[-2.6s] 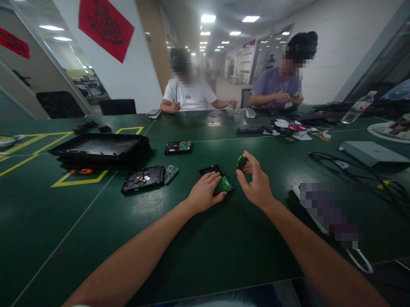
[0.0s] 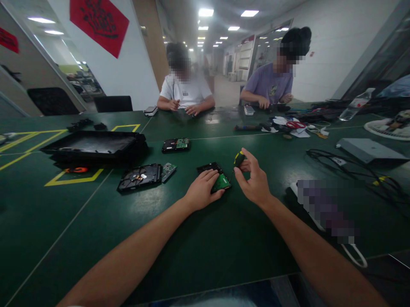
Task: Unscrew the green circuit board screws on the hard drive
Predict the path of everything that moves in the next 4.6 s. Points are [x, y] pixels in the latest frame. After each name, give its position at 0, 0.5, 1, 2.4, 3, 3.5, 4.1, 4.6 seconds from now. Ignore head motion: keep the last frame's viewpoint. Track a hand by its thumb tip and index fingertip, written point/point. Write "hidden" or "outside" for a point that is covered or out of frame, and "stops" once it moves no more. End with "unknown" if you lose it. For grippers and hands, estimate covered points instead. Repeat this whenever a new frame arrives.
right hand: [236, 170]/[243, 149] [236, 170]/[243, 149] [235, 171]/[245, 148] [242, 165]/[242, 150] [240, 163]/[239, 156] [246, 159]/[237, 158] stops

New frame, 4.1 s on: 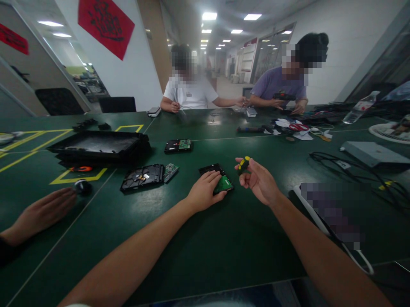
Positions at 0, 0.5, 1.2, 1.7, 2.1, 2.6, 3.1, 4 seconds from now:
right hand: [250, 159]/[238, 160] [251, 158]/[239, 162] [251, 158]/[235, 167] [251, 158]/[235, 165] [253, 157]/[237, 169] [251, 159]/[236, 166] [252, 159]/[238, 163] [252, 161]/[240, 165]

